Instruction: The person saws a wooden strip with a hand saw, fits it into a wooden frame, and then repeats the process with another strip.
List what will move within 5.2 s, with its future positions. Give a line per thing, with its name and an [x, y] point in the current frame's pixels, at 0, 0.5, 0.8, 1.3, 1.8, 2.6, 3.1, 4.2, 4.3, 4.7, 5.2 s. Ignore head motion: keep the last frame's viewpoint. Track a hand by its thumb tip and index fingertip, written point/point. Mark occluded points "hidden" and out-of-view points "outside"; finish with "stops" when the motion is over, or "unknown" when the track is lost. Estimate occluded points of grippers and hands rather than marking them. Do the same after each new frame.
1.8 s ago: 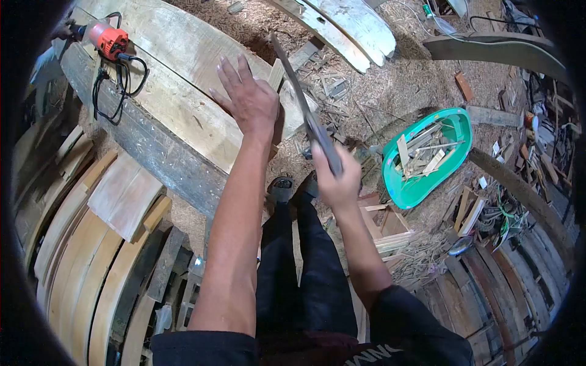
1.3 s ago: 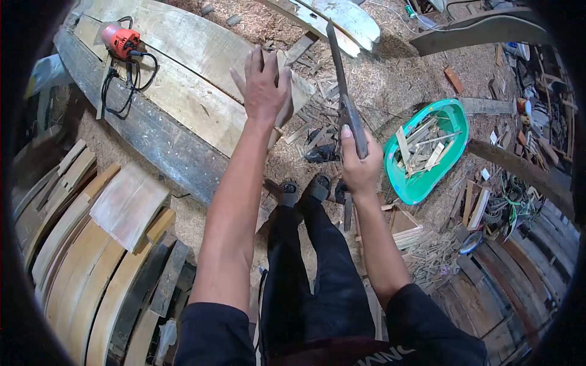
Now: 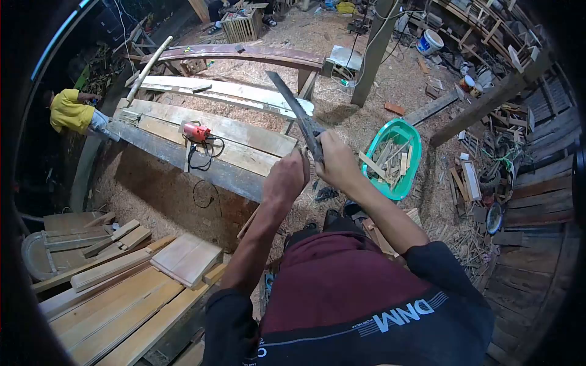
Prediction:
hand saw: [299, 112] [327, 117] [335, 128] [383, 122] [355, 103] [309, 98] [328, 83] [311, 163] [303, 160] [299, 160] [298, 164]
pale wooden strip: [256, 212] [294, 186] [267, 161] [234, 172] [281, 177] [260, 150] [276, 108] [264, 143] [261, 145] [268, 141] [269, 141]
left hand: [302, 157]/[296, 163] [309, 131]/[308, 129] [237, 120]/[249, 116] [209, 119]/[221, 116] [281, 136]/[291, 122] [241, 144]/[246, 152] [290, 101]/[295, 100] [274, 145]/[271, 144] [275, 144]/[271, 143] [289, 158]/[284, 148] [290, 163]/[286, 149]
right hand: [315, 158]/[320, 143] [321, 129]/[331, 130] [329, 139]/[340, 143] [372, 128]/[382, 137] [349, 132]/[354, 129] [303, 122]/[311, 123] [330, 103]/[336, 107] [321, 183]/[321, 192] [313, 176]/[316, 184] [307, 173]/[311, 181] [307, 178]/[311, 186]

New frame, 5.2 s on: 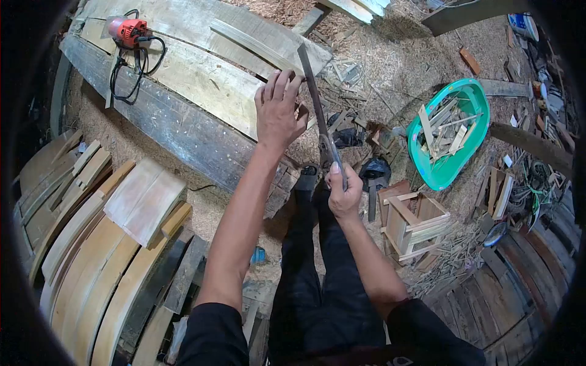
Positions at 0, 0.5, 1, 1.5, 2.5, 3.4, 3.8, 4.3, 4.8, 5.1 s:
hand saw: [320, 119] [322, 129] [321, 128] [323, 131] [320, 122] stops
right hand: [332, 166]/[335, 181] [333, 176]/[335, 193] [332, 176]/[332, 192] [333, 178]/[333, 193] [332, 165]/[333, 181] [336, 169]/[337, 185] [335, 162]/[336, 176] [336, 167]/[338, 180] stops

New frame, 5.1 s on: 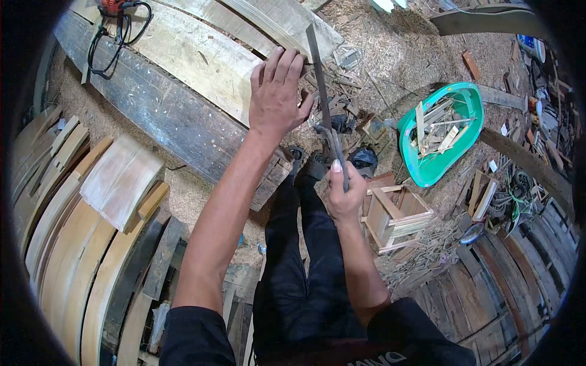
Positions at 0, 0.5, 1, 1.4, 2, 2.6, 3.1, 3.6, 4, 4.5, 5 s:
hand saw: [325, 110] [323, 104] [324, 114] [324, 112] [324, 111] [323, 102] [321, 89] [323, 100] [321, 87] [322, 94] [323, 101]
right hand: [333, 163]/[332, 178] [334, 158]/[334, 173] [334, 167]/[336, 182] [335, 165]/[337, 181] [336, 165]/[338, 178] [334, 154]/[335, 170] [332, 143]/[336, 161] [335, 152]/[337, 171] [330, 145]/[333, 163] [333, 146]/[334, 164] [332, 152]/[335, 171]

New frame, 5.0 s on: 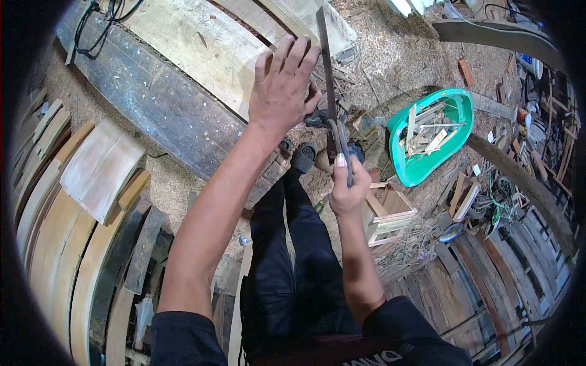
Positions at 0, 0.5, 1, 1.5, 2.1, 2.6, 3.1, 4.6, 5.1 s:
hand saw: [331, 99] [331, 95] [332, 93] [391, 121] [437, 221] [416, 266] [397, 251] [397, 242] [402, 244]
pale wooden strip: [279, 13] [273, 4] [301, 29] outside [430, 203] [407, 267] [391, 239] stops
left hand: [316, 90]/[317, 45] [307, 30]/[294, 1] outside [300, 18]/outside [451, 188]/[449, 179] [427, 257]/[423, 251] [396, 240]/[393, 236] [372, 240]/[386, 238] [374, 241]/[386, 239]
right hand: [336, 154]/[336, 172] [340, 154]/[337, 172] [343, 152]/[341, 169] [385, 180]/[373, 185] [405, 244]/[400, 248] [399, 275]/[396, 275] [392, 250]/[389, 252] [385, 244]/[391, 246] [393, 244]/[394, 244]

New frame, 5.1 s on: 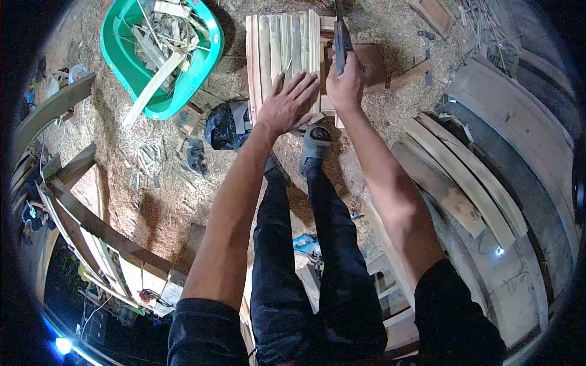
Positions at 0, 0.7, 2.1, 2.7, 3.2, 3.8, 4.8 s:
hand saw: [341, 29] [382, 75] hidden outside [96, 318] [125, 270] [129, 265]
pale wooden strip: [314, 57] [329, 63] outside outside [136, 308] [127, 281] [130, 276]
left hand: [314, 114]/[317, 81] [321, 84]/[324, 89] outside outside [133, 307]/[133, 304] [129, 275]/[127, 278] [133, 263]/[124, 268]
right hand: [334, 59]/[340, 51] [369, 89]/[372, 86] unknown

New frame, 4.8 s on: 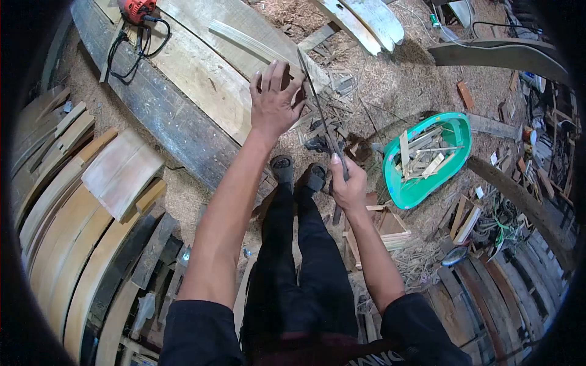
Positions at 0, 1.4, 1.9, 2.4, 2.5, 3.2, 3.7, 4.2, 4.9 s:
hand saw: [322, 119] [320, 106] [319, 108] [321, 112] [321, 113] [315, 102] [320, 108] [313, 95] [320, 118]
right hand: [334, 159]/[334, 171] [332, 147]/[334, 163] [329, 148]/[331, 164] [330, 154]/[331, 168] [330, 153]/[332, 169] [326, 141]/[329, 157] [330, 149]/[329, 162] [324, 138]/[326, 151] [330, 160]/[330, 169]

